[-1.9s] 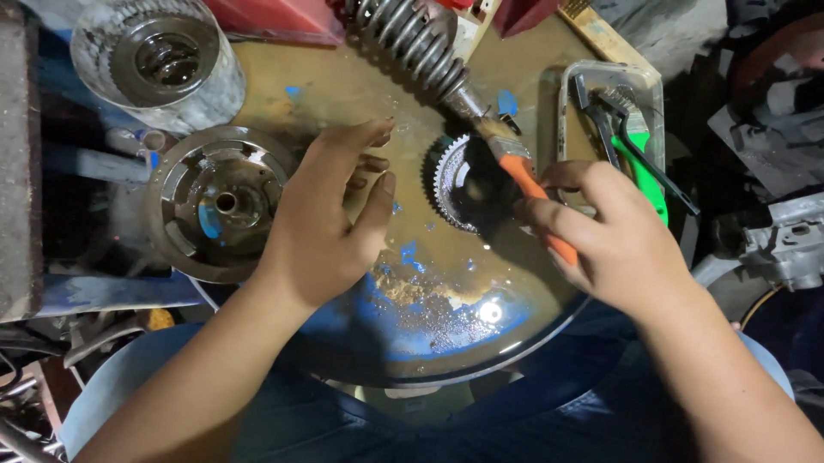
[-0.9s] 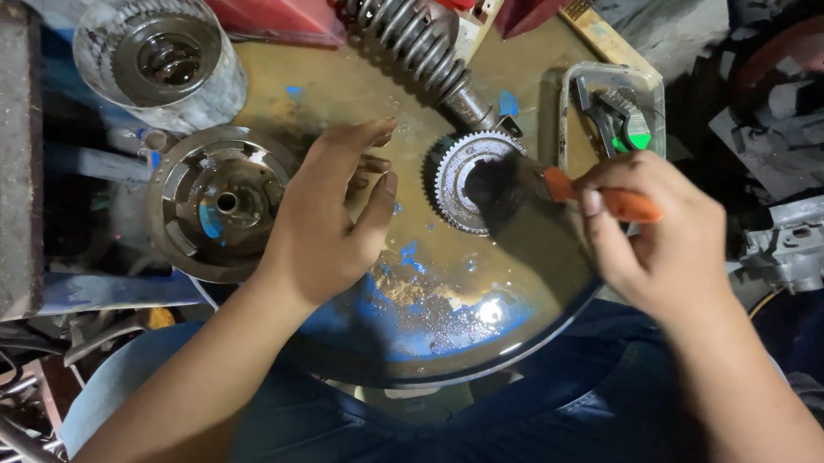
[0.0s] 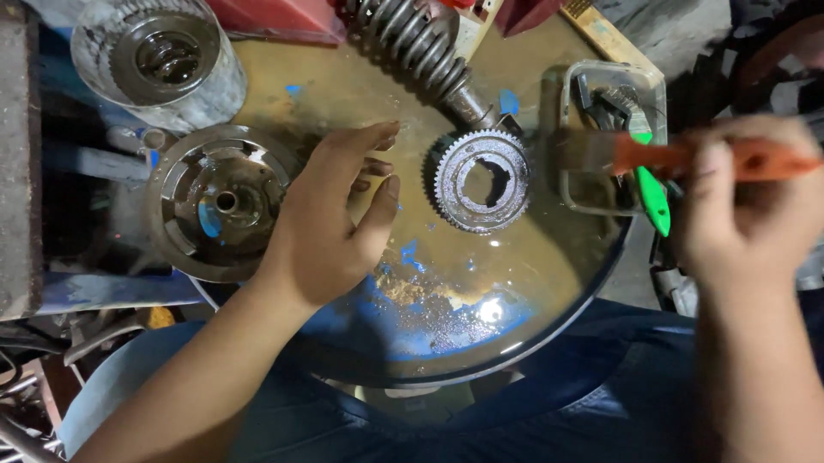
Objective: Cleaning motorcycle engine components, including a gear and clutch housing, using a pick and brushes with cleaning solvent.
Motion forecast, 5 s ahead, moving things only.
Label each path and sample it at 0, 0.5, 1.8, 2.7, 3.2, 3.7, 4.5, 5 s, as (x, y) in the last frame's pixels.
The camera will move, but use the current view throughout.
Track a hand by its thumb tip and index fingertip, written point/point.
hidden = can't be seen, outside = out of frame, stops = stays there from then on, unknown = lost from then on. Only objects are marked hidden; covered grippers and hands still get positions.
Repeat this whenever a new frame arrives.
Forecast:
orange-handled paintbrush: (669, 156) (700, 140) (510, 216) (478, 235) (482, 235) (519, 195) (549, 230) (601, 176)
right hand: (714, 144)/(706, 143) (805, 97)/(741, 114) (528, 241)/(527, 231) (491, 274)/(490, 254) (498, 275)/(494, 254) (535, 237)/(527, 215) (559, 238)/(561, 237) (619, 175)/(614, 182)

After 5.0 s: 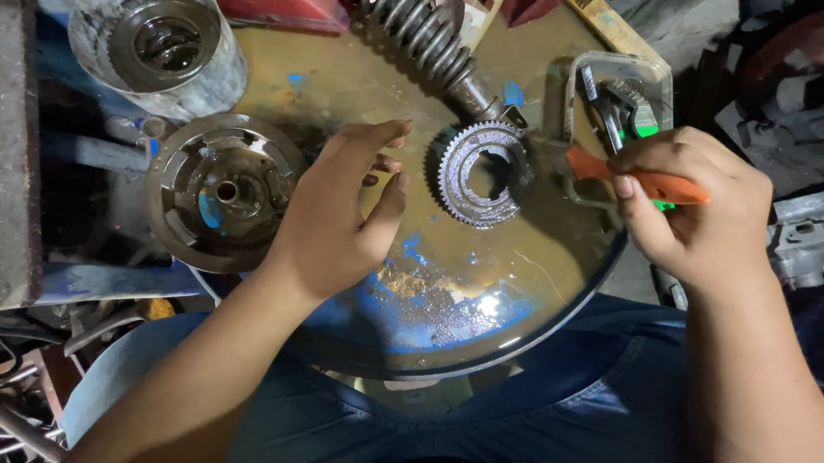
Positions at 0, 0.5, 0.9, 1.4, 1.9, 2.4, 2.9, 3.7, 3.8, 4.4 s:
orange-handled paintbrush: (605, 170) (612, 157) (611, 159) (607, 169) (552, 185) (554, 187) (579, 166) (662, 132) (674, 122) (725, 125)
left hand: (401, 180)/(409, 125) (402, 180)/(407, 126) (402, 182)/(409, 129) (372, 166)/(405, 109) (331, 159)/(409, 101) (316, 144)/(389, 95) (411, 169)/(403, 117) (415, 190)/(416, 145) (415, 190)/(416, 146) (438, 179)/(432, 144)
right hand: (624, 169)/(618, 175) (635, 174)/(652, 159) (634, 174)/(647, 161) (635, 175)/(635, 164) (587, 183)/(580, 175) (591, 192)/(585, 179) (629, 170)/(619, 160) (738, 145)/(720, 126) (765, 141)/(739, 123) (806, 142)/(778, 121)

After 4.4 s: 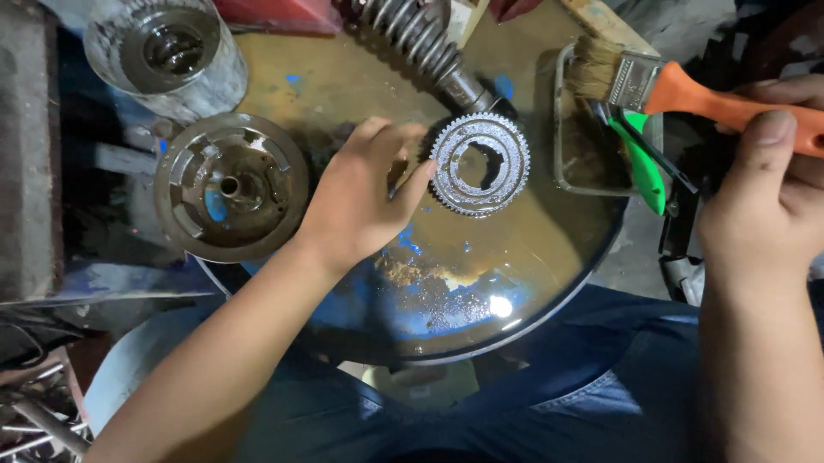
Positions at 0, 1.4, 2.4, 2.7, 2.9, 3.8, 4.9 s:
orange-handled paintbrush: (706, 104) (693, 125) (670, 124) (647, 119) (643, 125) (678, 124) (673, 121)
toothed steel ring gear: (479, 165) (466, 154) (407, 199) (373, 192) (373, 196) (383, 190) (386, 188)
left hand: (429, 168)/(424, 135) (425, 149)/(460, 129) (393, 180)/(396, 155) (337, 173)/(365, 133) (341, 186)/(374, 135) (346, 168)/(379, 136) (350, 190)/(392, 136)
right hand: (782, 116)/(759, 98) (718, 128)/(716, 119) (690, 124)/(696, 117) (668, 116)/(672, 108) (664, 120)/(661, 108) (732, 110)/(711, 108) (724, 108)/(706, 125)

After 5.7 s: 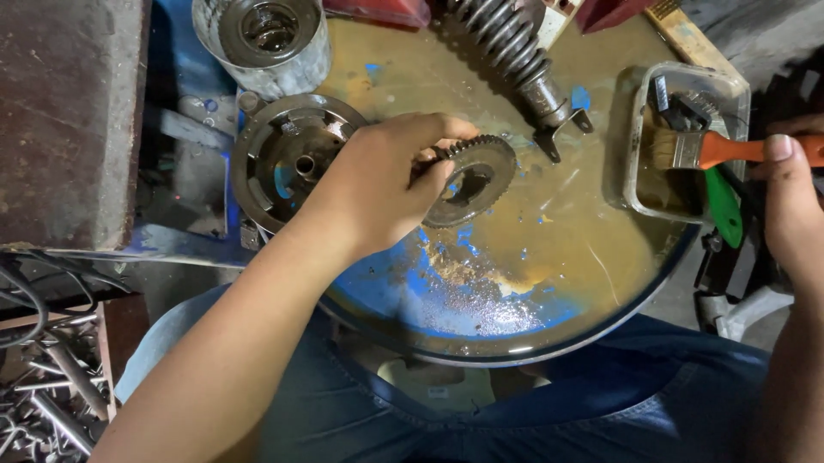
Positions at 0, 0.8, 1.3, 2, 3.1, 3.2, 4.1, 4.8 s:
orange-handled paintbrush: (736, 150) (738, 150) (667, 187) (654, 197) stops
thin black wire brush: (726, 174) (726, 174) (726, 174) (726, 174) (691, 112) (621, 146) (527, 155) (523, 161)
left hand: (441, 163)/(472, 134) (456, 163)/(475, 139) (453, 160)/(468, 146) (455, 154)/(468, 139) (469, 147)/(498, 133) (464, 150)/(491, 132) (464, 159)/(490, 144) (463, 164)/(484, 142)
right hand: (784, 138)/(761, 144) (772, 139)/(735, 123) (659, 226)/(662, 195) (698, 192)/(715, 184) (705, 130)/(705, 130) (646, 171)/(639, 152) (527, 161)/(555, 160) (522, 163)/(547, 155)

